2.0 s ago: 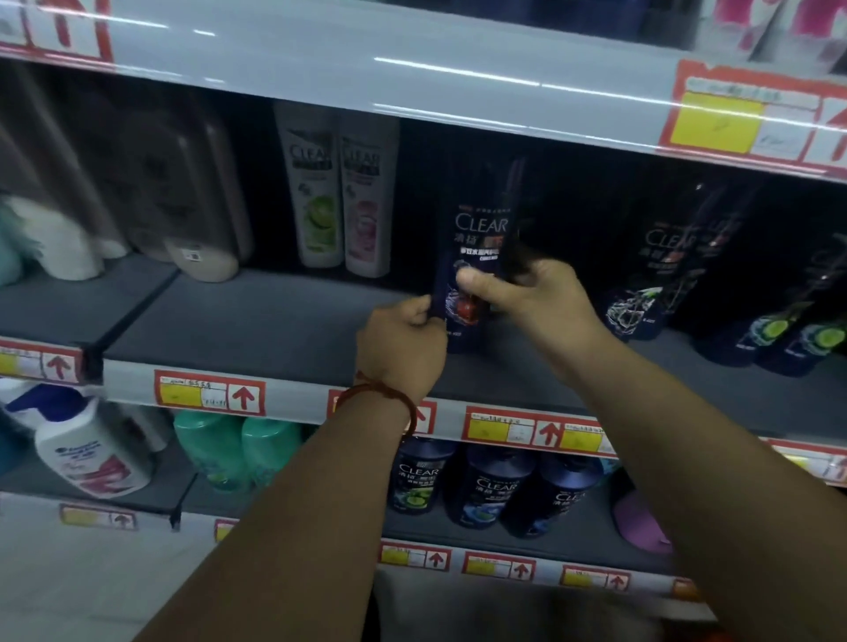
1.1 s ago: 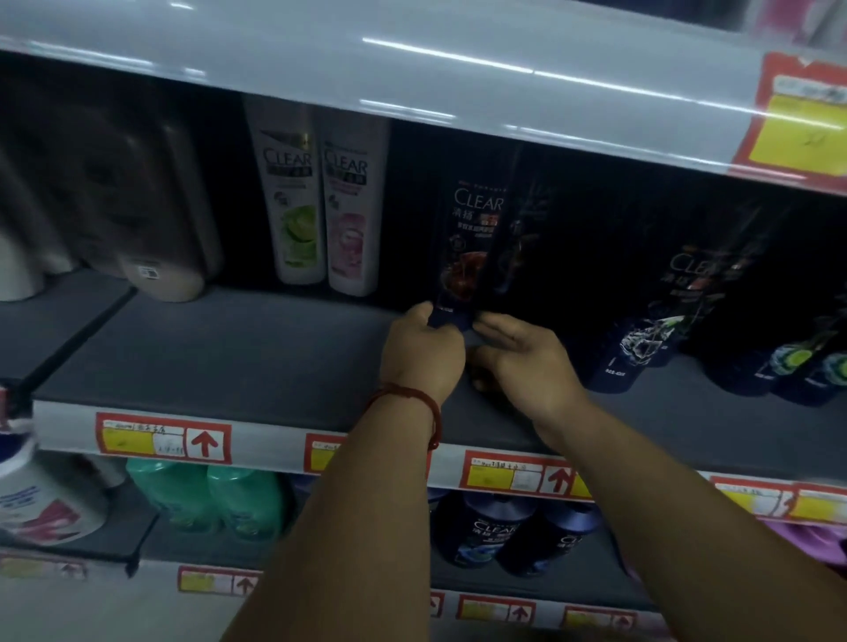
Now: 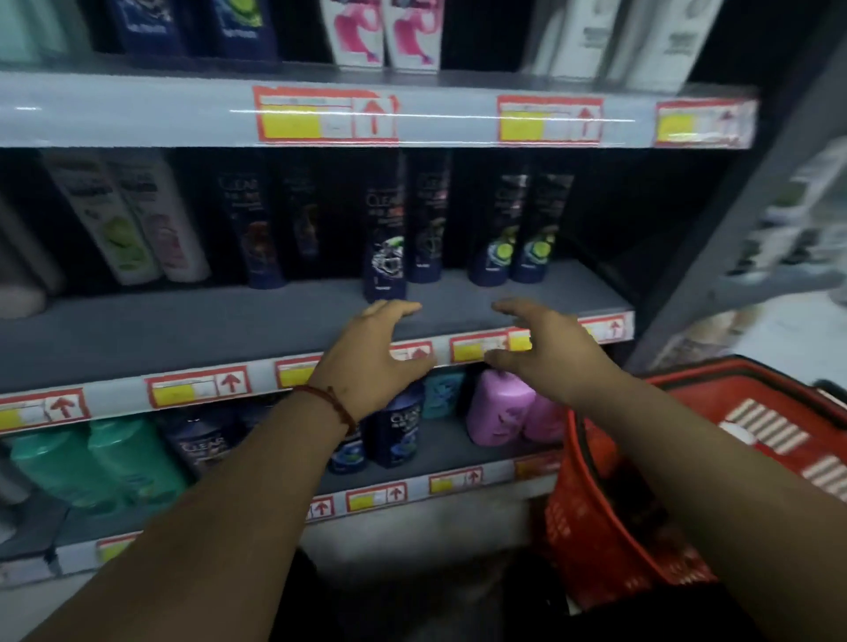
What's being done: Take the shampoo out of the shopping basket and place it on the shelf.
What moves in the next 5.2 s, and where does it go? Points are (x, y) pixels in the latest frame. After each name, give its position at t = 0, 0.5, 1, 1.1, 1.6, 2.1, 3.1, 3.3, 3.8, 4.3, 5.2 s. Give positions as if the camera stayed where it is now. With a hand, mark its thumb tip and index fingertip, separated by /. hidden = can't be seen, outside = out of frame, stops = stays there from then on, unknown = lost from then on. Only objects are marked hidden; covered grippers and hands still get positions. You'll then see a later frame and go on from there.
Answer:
dark blue Clear shampoo bottle with red graphic: hidden (662, 476) (662, 476) (662, 476) (668, 478) (648, 482) (777, 305) (669, 258) (394, 300) (207, 287) (240, 247)
dark blue Clear shampoo bottle with red graphic: hidden (675, 504) (675, 504) (675, 504) (678, 502) (672, 502) outside (812, 348) (517, 346) (341, 282) (302, 235)
left hand: (434, 358)/(420, 304) (645, 443)/(638, 384) (678, 488)/(682, 452) (680, 485)/(686, 453) (670, 478)/(689, 457) (653, 499)/(650, 463) (813, 306)/(788, 254) (727, 358)/(714, 329) (421, 339)/(413, 314) (238, 308)/(236, 300) (255, 299)/(235, 263)
right hand: (487, 356)/(493, 303) (719, 488)/(720, 421) (752, 538)/(732, 474) (738, 528)/(710, 467) (713, 507)/(686, 461) (691, 513)/(683, 470) outside (777, 328)/(772, 324) (492, 325)/(482, 327) (323, 281)/(326, 282) (286, 279)/(297, 253)

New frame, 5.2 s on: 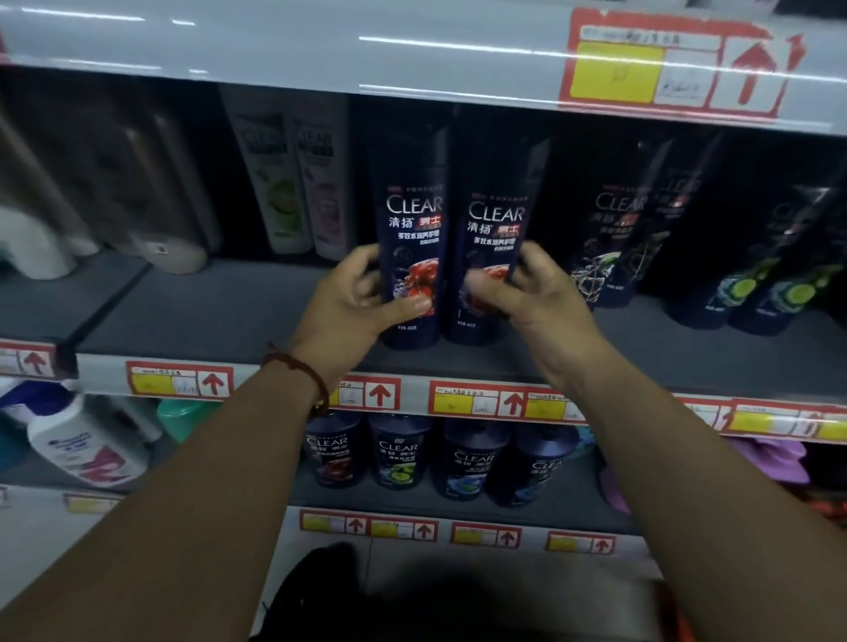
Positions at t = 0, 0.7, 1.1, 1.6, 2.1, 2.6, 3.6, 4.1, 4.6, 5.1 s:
dark blue Clear shampoo bottle with red graphic: (414, 236) (418, 218) (419, 211) (420, 209) (421, 206) (421, 208) (422, 207) (423, 220) stops
dark blue Clear shampoo bottle with red graphic: (492, 232) (485, 214) (483, 210) stops
left hand: (426, 304)/(405, 254) (422, 300)/(395, 270) (420, 286)/(391, 268) (420, 287)/(394, 269) (419, 286)/(397, 269) (413, 287)/(394, 270) (417, 288)/(401, 261) (421, 300)/(385, 264) (644, 456)/(608, 355) outside
right hand: (467, 286)/(480, 254) (458, 284)/(484, 268) (462, 290)/(499, 267) (458, 287)/(490, 273) (468, 285)/(493, 279) (504, 285)/(492, 286) (489, 279)/(482, 274) (476, 286)/(476, 275) (719, 436)/(733, 352) outside

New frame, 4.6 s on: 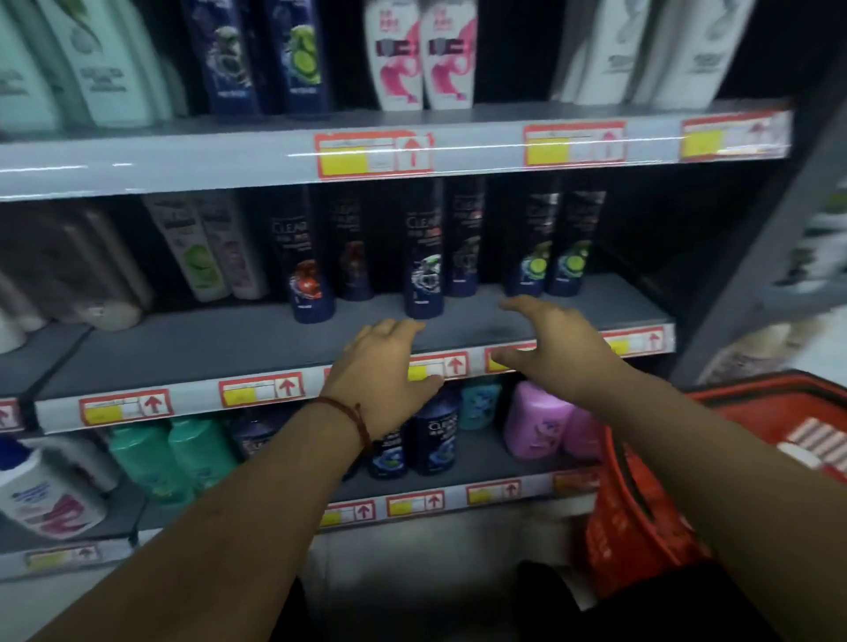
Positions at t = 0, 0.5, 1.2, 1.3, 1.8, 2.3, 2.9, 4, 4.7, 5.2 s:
white Clear shampoo bottle with green lime graphic: hidden outside hidden hidden hidden (825, 547) (824, 508) (494, 369) (108, 401) (83, 301)
white Clear shampoo bottle with pink graphic: hidden (816, 524) (816, 524) (816, 524) (808, 526) (801, 529) outside (586, 381) (289, 372) (243, 294)
left hand: (442, 373)/(420, 318) (791, 473)/(761, 404) outside/(833, 508) (837, 547)/(827, 518) (834, 549)/(822, 518) (844, 562)/(822, 534) (826, 523)/(804, 493) (501, 318)/(507, 338) (123, 349)/(158, 366) (107, 295)/(125, 293)
right hand: (493, 354)/(502, 303) outside outside outside/(837, 484) (845, 537)/(838, 475) (835, 546)/(819, 501) outside (628, 341)/(625, 332) (256, 308)/(248, 328) (186, 239)/(216, 253)

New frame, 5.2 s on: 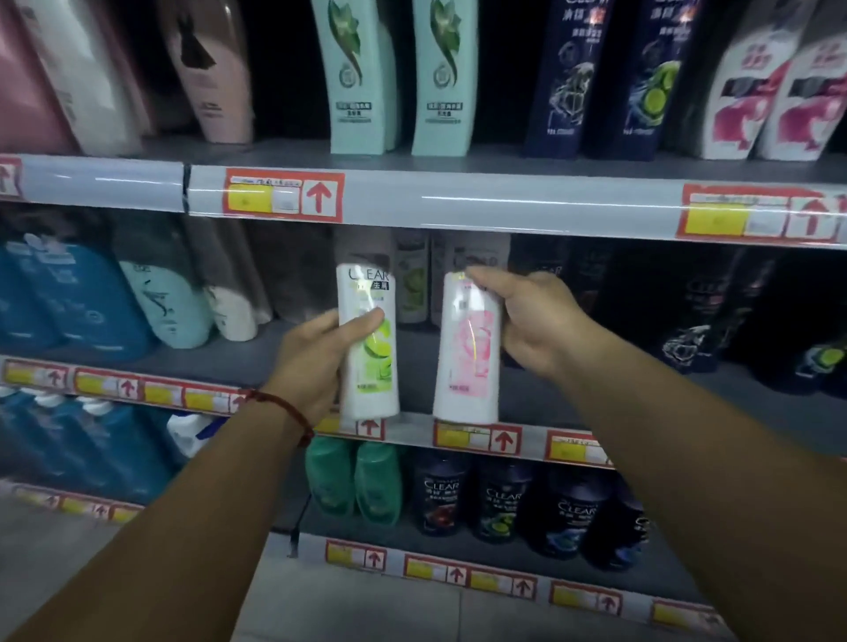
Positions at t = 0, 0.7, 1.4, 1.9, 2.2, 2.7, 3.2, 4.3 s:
white Clear shampoo bottle with green lime graphic: (367, 324) (383, 298) (392, 283) (399, 272) (399, 270) (400, 268) (400, 267) (398, 276)
white Clear shampoo bottle with pink graphic: (470, 331) (447, 306) (448, 284) (451, 275) (448, 273) (451, 269) (452, 269) (448, 279)
left hand: (381, 320)/(381, 316) (393, 361)/(389, 323) (397, 342)/(388, 323) (405, 326)/(389, 321) (402, 321)/(383, 315) (402, 322)/(382, 313) (400, 325)/(380, 311) (415, 355)/(402, 340)
right hand: (463, 275)/(470, 290) (432, 360)/(442, 324) (434, 339)/(449, 327) (436, 329)/(458, 324) (433, 324)/(451, 330) (436, 322)/(457, 331) (438, 323)/(459, 334) (428, 348)/(463, 339)

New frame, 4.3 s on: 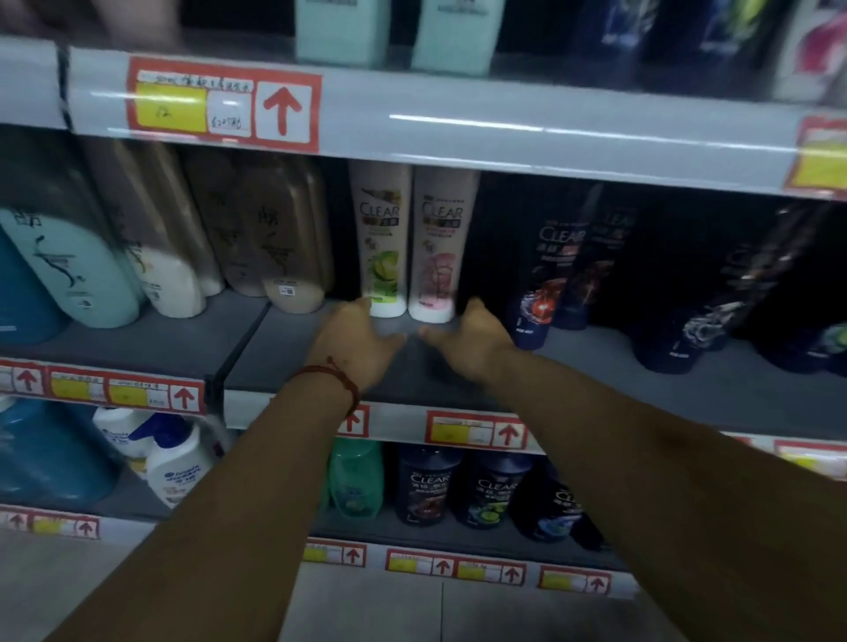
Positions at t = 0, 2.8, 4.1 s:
left hand: (403, 335)/(386, 316) outside outside
right hand: (418, 327)/(457, 314) outside outside

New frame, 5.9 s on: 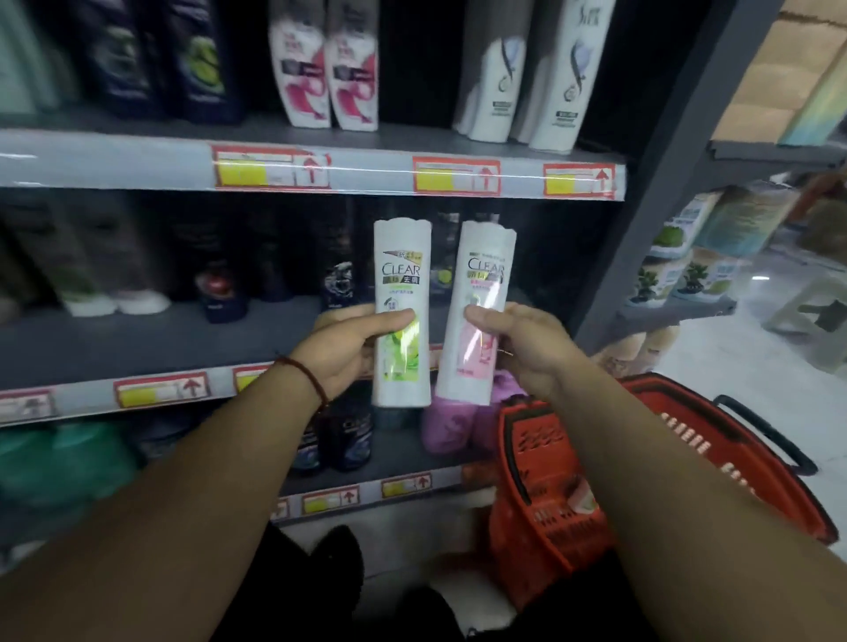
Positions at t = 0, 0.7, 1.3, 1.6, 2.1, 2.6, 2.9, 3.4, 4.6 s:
white Clear shampoo bottle with green lime graphic: (402, 312) (12, 325) (14, 284) (17, 278) (28, 267) (44, 260) (41, 257) (42, 259) hidden
white Clear shampoo bottle with pink graphic: (476, 312) (166, 310) (61, 267) (52, 266) (75, 259) (74, 253) (75, 252) (81, 254) (122, 286)
left hand: (412, 322)/(414, 313) (33, 341)/(44, 326) (21, 313)/(12, 285) (36, 322)/(16, 287) (52, 326)/(34, 305) (61, 312)/(46, 298) (61, 309)/(47, 298) (70, 328)/(48, 303) (445, 374)/(439, 322)
right hand: (466, 318)/(467, 315) (179, 323)/(197, 303) (79, 284)/(112, 260) (89, 306)/(106, 275) (114, 325)/(130, 305) (107, 317)/(130, 297) (107, 315)/(131, 298) (108, 320)/(139, 313) (484, 388)/(497, 340)

